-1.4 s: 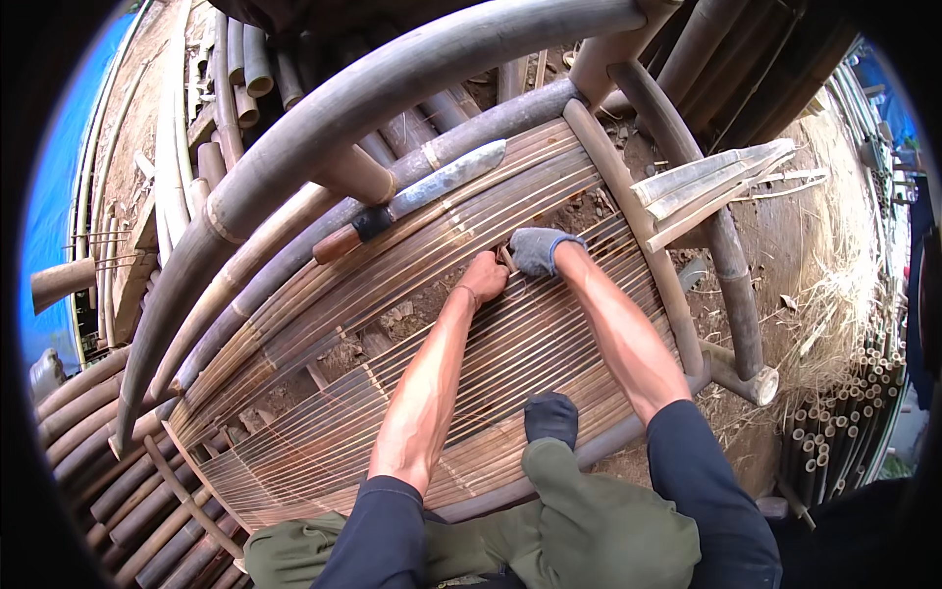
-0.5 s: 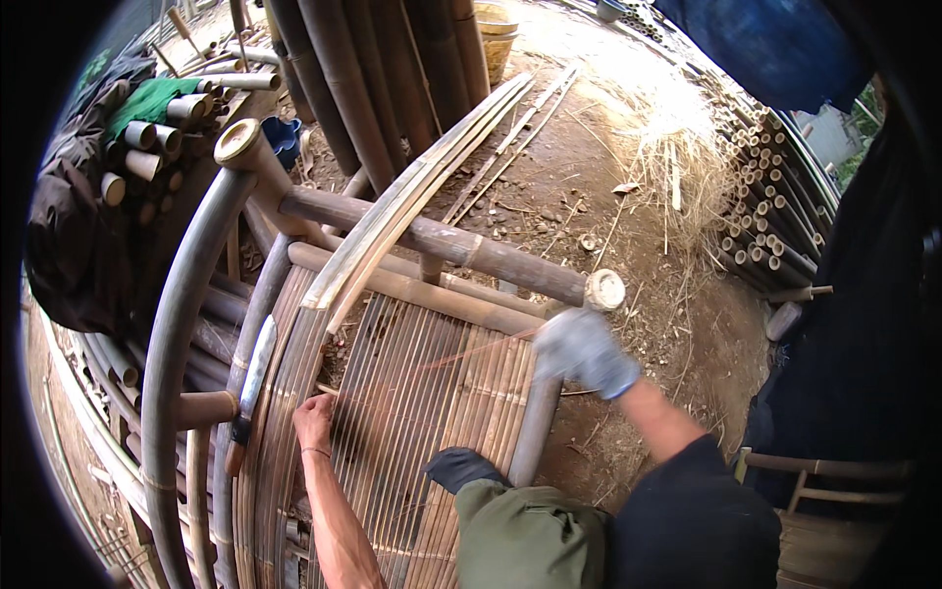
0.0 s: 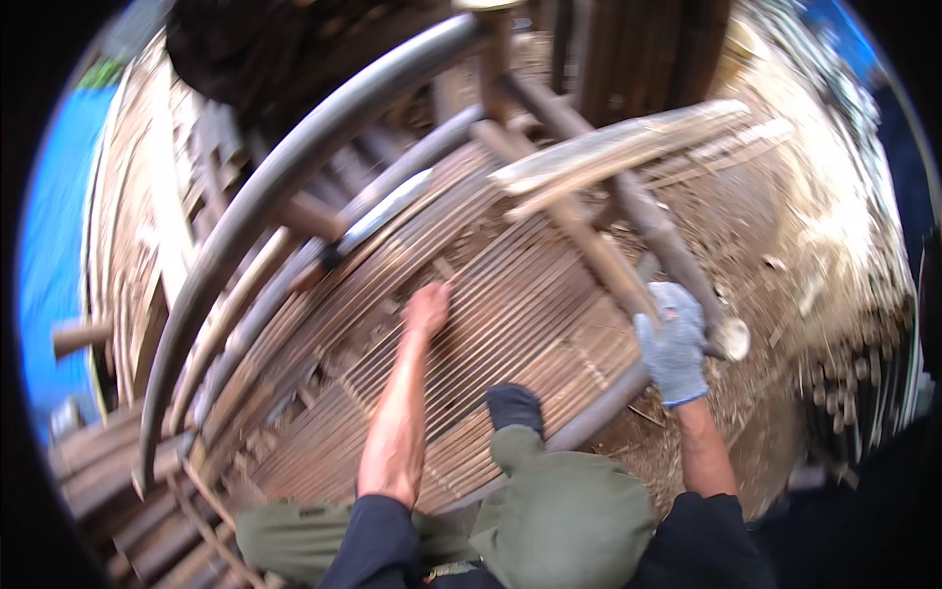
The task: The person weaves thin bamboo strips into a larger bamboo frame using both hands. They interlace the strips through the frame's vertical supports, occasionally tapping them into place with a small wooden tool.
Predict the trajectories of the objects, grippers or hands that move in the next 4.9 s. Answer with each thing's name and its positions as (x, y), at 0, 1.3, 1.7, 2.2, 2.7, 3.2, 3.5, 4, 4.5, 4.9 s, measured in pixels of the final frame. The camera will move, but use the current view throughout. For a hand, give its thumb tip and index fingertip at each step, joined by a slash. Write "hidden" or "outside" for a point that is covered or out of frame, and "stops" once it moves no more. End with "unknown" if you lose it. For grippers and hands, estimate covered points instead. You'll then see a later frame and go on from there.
long thin bamboo slat: hidden hidden (357, 339) (307, 401) (333, 388) (376, 342) (390, 335) stops
bundle of pale bamboo strips: (618, 150) (618, 150) (618, 150) (618, 150) (618, 150) (618, 150) (618, 150) (618, 150) (618, 150) (602, 128)
left hand: (446, 283)/(444, 294) (459, 286)/(465, 293) (405, 324)/(394, 309) (329, 388)/(326, 382) (342, 383)/(334, 374) (397, 361)/(380, 335) (483, 264)/(495, 254) (383, 337)/(391, 334) (464, 167)/(443, 140) (500, 147)/(497, 153)
right hand: (645, 314)/(657, 281) (478, 352)/(465, 341) (561, 296)/(565, 297) (520, 211)/(519, 205) (542, 199)/(531, 187) (509, 225)/(517, 226) (588, 232)/(576, 240) (541, 163)/(531, 167) (611, 296)/(601, 295) (557, 145)/(540, 148)

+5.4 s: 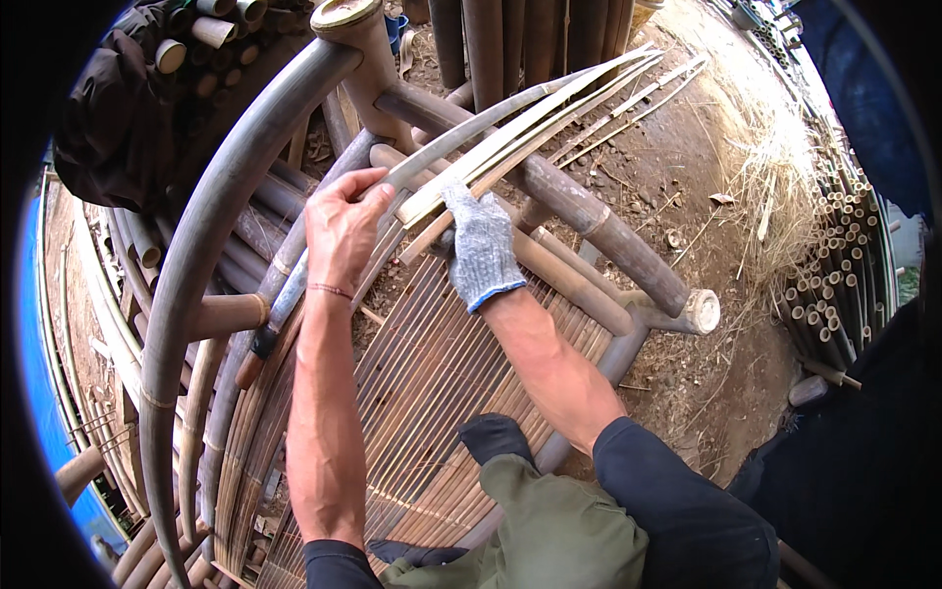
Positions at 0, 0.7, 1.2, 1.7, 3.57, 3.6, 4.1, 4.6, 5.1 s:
bundle of pale bamboo strips: (518, 135) (502, 114) (488, 116) (478, 116) stops
flat grey bamboo strip: (486, 118) (459, 106) (344, 163) hidden hidden hidden hidden hidden hidden
thin reddish binding strand: hidden hidden hidden (503, 316) (503, 293) (503, 292) hidden hidden hidden
left hand: (387, 187)/(380, 172) (374, 149)/(367, 146) (340, 173)/(342, 177) (448, 329)/(440, 330) (389, 325)/(397, 334) (389, 327)/(398, 335) (398, 321)/(406, 326) (395, 321)/(406, 327) (398, 326)/(399, 320)
right hand: (452, 187)/(442, 189) (412, 142)/(401, 149) (444, 160)/(432, 190) (773, 254)/(782, 239) (752, 226)/(760, 201) (749, 227)/(759, 199) (431, 313)/(441, 312) (402, 269)/(413, 277) (512, 345)/(513, 340)

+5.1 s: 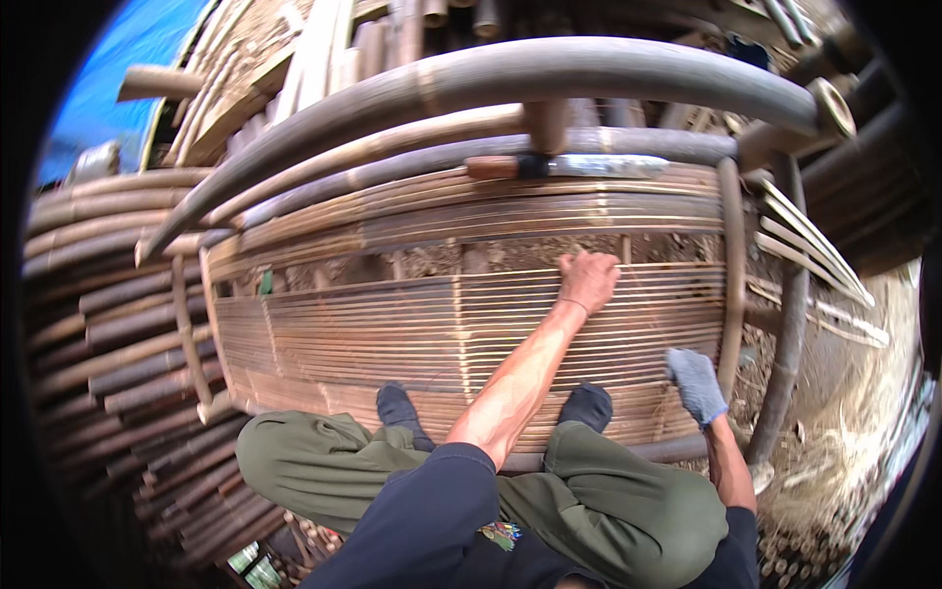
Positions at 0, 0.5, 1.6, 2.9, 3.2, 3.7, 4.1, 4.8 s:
thin reddish binding strand: hidden hidden hidden (471, 363) (410, 253) (437, 273) (414, 298) (429, 288)
left hand: (615, 271)/(615, 266) (487, 286)/(467, 283) (429, 314)/(432, 310) (443, 363)/(446, 360) (369, 261)/(375, 259) (419, 272)/(419, 275) (388, 286)/(396, 290) (412, 284)/(413, 289)
right hand: (670, 370)/(673, 368) (677, 330)/(675, 350) (659, 423)/(674, 411) (427, 390)/(458, 325) (502, 270)/(510, 271) (437, 276)/(445, 274) (408, 336)/(407, 324) (442, 304)/(456, 292)

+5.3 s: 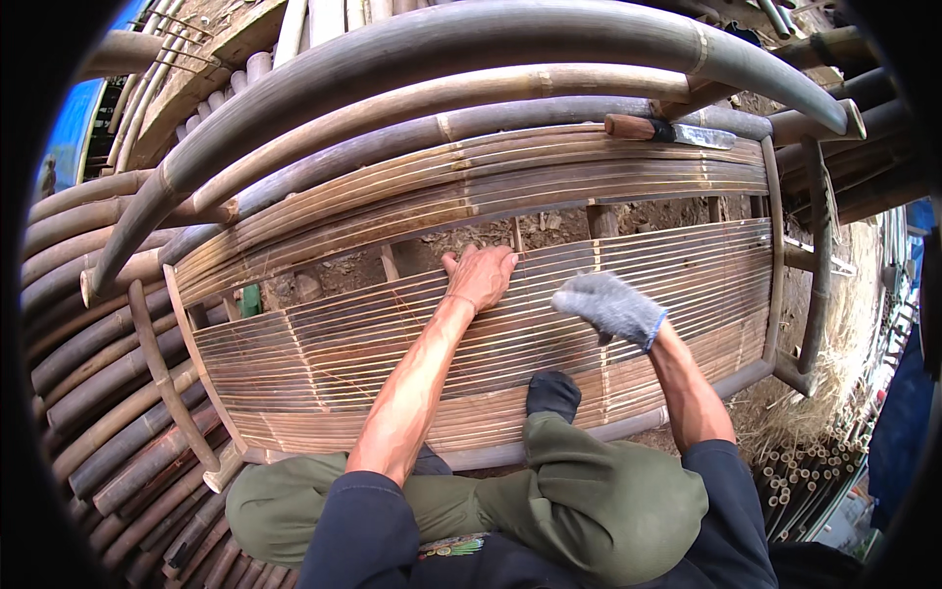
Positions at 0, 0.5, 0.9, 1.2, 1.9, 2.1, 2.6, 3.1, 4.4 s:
thin reddish binding strand: hidden hidden hidden hidden (454, 352) (446, 284) (405, 239) (386, 280) (396, 284)
left hand: (513, 257)/(508, 262) (518, 262)/(516, 265) (482, 258)/(488, 244) (419, 331)/(425, 322) (450, 327)/(453, 315) (377, 243)/(383, 244) (387, 263)/(391, 257) (384, 288)/(381, 282) (401, 280)/(405, 280)
right hand: (557, 292)/(568, 304) (542, 332)/(539, 320) (610, 300)/(609, 310) (789, 325)/(793, 327) (478, 354)/(492, 360) (578, 321)/(578, 322) (442, 239)/(452, 242) (394, 295)/(391, 270) (405, 303)/(408, 303)

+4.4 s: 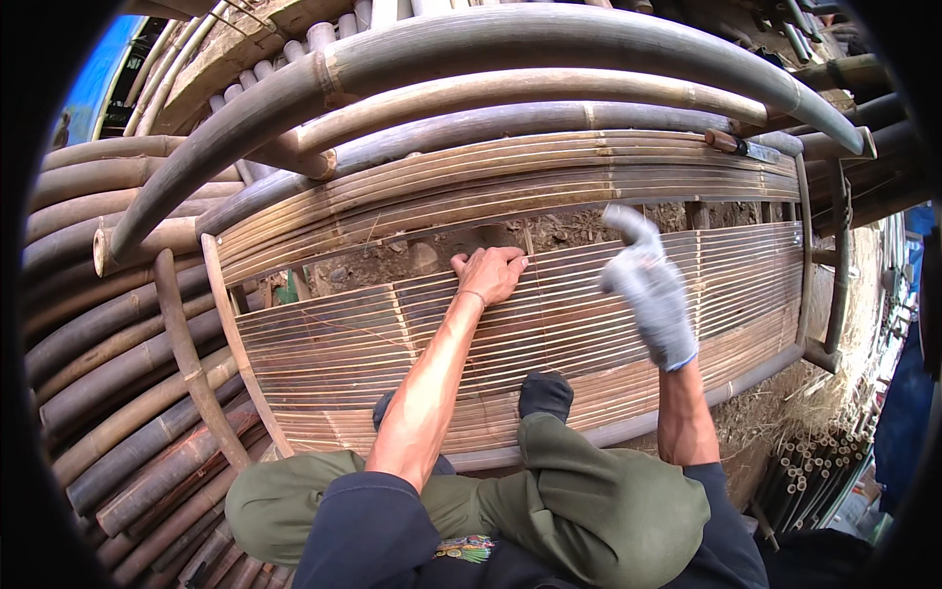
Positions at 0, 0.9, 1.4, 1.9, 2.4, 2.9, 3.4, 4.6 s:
thin reddish binding strand: (344, 333) (344, 333) (355, 333) (370, 424) (269, 292) (306, 329) (279, 387) (261, 301)
left hand: (525, 259)/(521, 261) (442, 307)/(449, 293) (446, 351)/(443, 345) (390, 401)/(396, 387) (279, 284)/(289, 280) (316, 286)/(321, 287) (293, 304)/(306, 302) (319, 296)/(323, 296)
right hand: (609, 266)/(599, 269) (694, 289)/(681, 301) (618, 327)/(621, 308) (432, 406)/(439, 410) (443, 233)/(459, 235) (341, 287)/(344, 275) (385, 426)/(401, 433) (273, 235)/(292, 265)

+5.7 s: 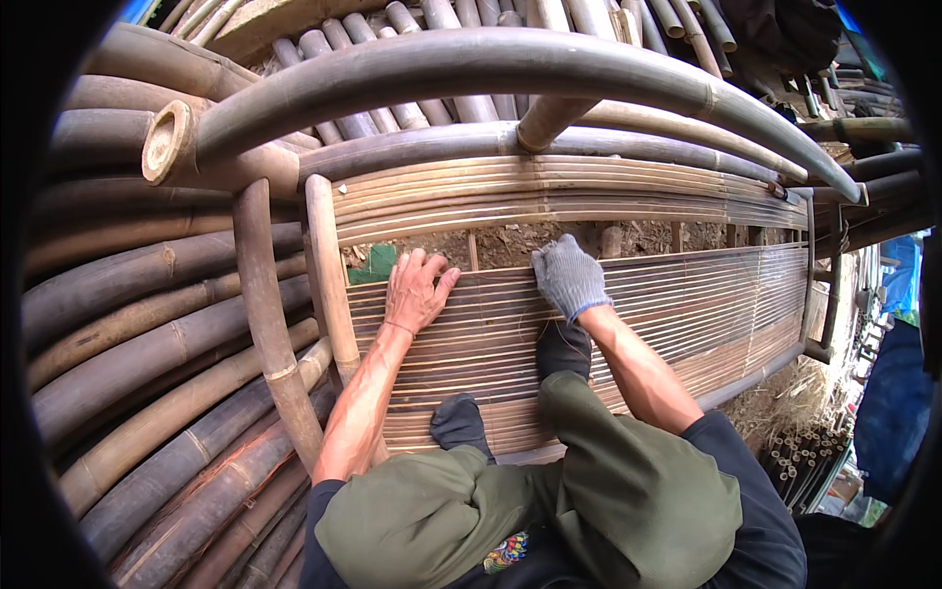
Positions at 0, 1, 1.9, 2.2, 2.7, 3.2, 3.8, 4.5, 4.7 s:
thin reddish binding strand: hidden (520, 239) (538, 312) (561, 322) (503, 286) (499, 278) (579, 298) (664, 322) (664, 322)
left hand: (455, 270)/(442, 267) (411, 260)/(425, 253) (459, 262)/(458, 266) (476, 268)/(469, 267) (394, 229)/(405, 236) (473, 270)/(473, 272) (437, 258)/(436, 259) (635, 268)/(652, 260) (663, 268)/(677, 264)
right hand: (536, 255)/(549, 259) (636, 231)/(640, 236) (650, 415)/(659, 414) (735, 474)/(740, 467) (506, 313)/(523, 310) (533, 266)/(551, 277) (644, 322)/(638, 339) (697, 270)/(699, 266) (691, 276)/(692, 272)

